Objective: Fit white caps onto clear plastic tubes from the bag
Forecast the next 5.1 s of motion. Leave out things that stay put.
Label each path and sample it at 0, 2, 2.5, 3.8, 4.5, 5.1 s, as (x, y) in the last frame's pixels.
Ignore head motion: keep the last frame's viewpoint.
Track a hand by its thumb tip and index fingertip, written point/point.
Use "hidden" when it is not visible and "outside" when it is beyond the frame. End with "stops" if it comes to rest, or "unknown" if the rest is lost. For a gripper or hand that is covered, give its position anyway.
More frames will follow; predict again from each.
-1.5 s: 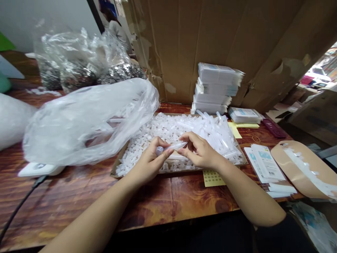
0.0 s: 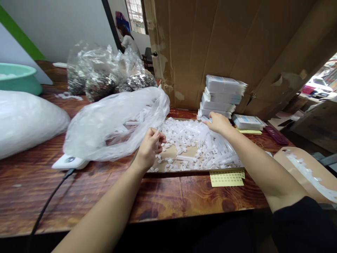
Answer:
clear plastic tube: hidden (187, 154) (182, 149) (172, 149) (184, 151) (189, 158)
left hand: (163, 132)/(159, 137) (188, 157)/(185, 160) (182, 151)/(182, 152) (176, 146)/(168, 153) (176, 150)/(180, 149) (180, 152)/(183, 146)
right hand: (204, 121)/(208, 119) (188, 154)/(193, 153) (183, 144)/(189, 148) (189, 151)/(190, 147) (186, 154)/(187, 150) (189, 158)/(190, 154)

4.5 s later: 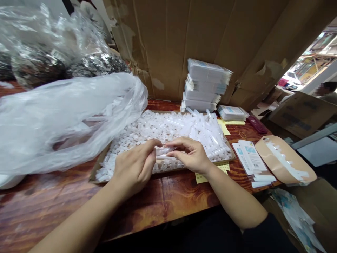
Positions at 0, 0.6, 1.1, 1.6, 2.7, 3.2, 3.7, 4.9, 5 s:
clear plastic tube: (163, 150) (170, 158) (169, 157) (167, 157) (206, 113) hidden hidden hidden hidden
left hand: (153, 150)/(160, 147) (158, 152)/(164, 144) (160, 151)/(164, 142) (158, 150)/(162, 138) (125, 148)/(129, 142) unknown
right hand: (164, 155)/(167, 149) (168, 159)/(170, 153) (167, 159)/(170, 158) (167, 161)/(167, 159) (204, 113)/(206, 109) (202, 117)/(201, 114) (214, 112)/(209, 112) (146, 155)/(142, 159) (145, 156)/(141, 159)

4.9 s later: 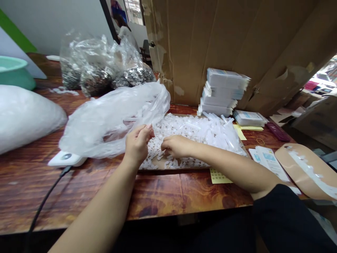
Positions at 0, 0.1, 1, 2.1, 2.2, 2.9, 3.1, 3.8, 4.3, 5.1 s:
clear plastic tube: (150, 131) (150, 132) (183, 147) (169, 133) (166, 130) (183, 139) (183, 140) (185, 146) (186, 145) (229, 117)
left hand: (150, 125)/(152, 138) (151, 126)/(153, 138) (183, 147)/(184, 151) (170, 136)/(172, 135) (166, 133)/(169, 130) (177, 142)/(173, 142) (180, 145)/(175, 144) (182, 148)/(179, 148) (181, 147)/(177, 148) (161, 150)/(159, 152)
right hand: (167, 151)/(165, 155) (167, 152)/(163, 155) (188, 147)/(188, 152) (183, 144)/(179, 143) (181, 148)/(177, 151) (188, 139)/(191, 134) (185, 145)/(188, 139) (184, 149)/(187, 146) (186, 147)/(188, 148) (231, 118)/(228, 116)

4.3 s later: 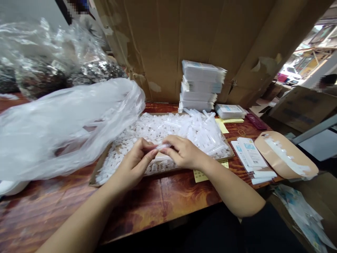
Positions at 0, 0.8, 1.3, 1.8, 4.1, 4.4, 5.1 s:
clear plastic tube: (162, 147) (209, 112) hidden hidden hidden hidden hidden
left hand: (155, 150)/(152, 152) (137, 156)/(135, 158) unknown
right hand: (160, 150)/(164, 150) (211, 113)/(208, 111) (203, 126)/(200, 122) (177, 132)/(177, 132) (167, 157)/(163, 162) (158, 158)/(157, 159) (178, 139)/(174, 140)

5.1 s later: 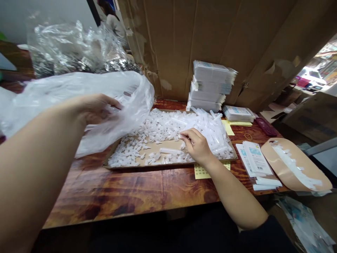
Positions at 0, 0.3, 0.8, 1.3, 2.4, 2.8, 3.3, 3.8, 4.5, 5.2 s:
clear plastic tube: hidden (121, 110) (157, 143) (167, 133) (174, 144) (173, 145) (173, 137) (171, 134) (170, 132) (172, 137)
clear plastic tube: hidden (114, 105) (150, 128) (147, 133) (163, 149) (168, 153) (146, 138) (144, 135) (140, 131) (145, 132)
left hand: (122, 110)/(119, 106) (145, 123)/(137, 106) (159, 129)/(156, 129) (162, 126)/(165, 125) (168, 148)/(176, 142) (164, 149)/(176, 141) (166, 136)/(168, 136) unknown
right hand: (182, 136)/(178, 136) (177, 140)/(173, 140) (167, 151)/(167, 151) (177, 136)/(177, 135) (177, 144)/(176, 145) (176, 145)/(177, 148) (180, 140)/(184, 142) (182, 133)/(182, 137) (184, 133)/(190, 128) (175, 139)/(180, 143)

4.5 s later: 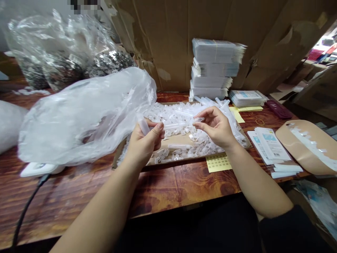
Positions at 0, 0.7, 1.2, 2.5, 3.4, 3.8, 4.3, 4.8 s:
clear plastic tube: (176, 125) (180, 130) (178, 135) hidden hidden hidden hidden hidden
clear plastic tube: (144, 127) (150, 127) (152, 127) (131, 127) (166, 135) (167, 140) (166, 136) (166, 131)
left hand: (169, 123)/(153, 127) (177, 128)/(157, 131) (175, 129)/(157, 134) (116, 103)/(126, 118) (176, 137)/(170, 137) (178, 143)/(164, 146) unknown
right hand: (192, 124)/(198, 119) (184, 133)/(189, 136) (180, 137)/(185, 137) (167, 140)/(164, 143) (173, 130)/(175, 131) (168, 139)/(175, 140) (179, 135)/(176, 138) (172, 132)/(176, 130)

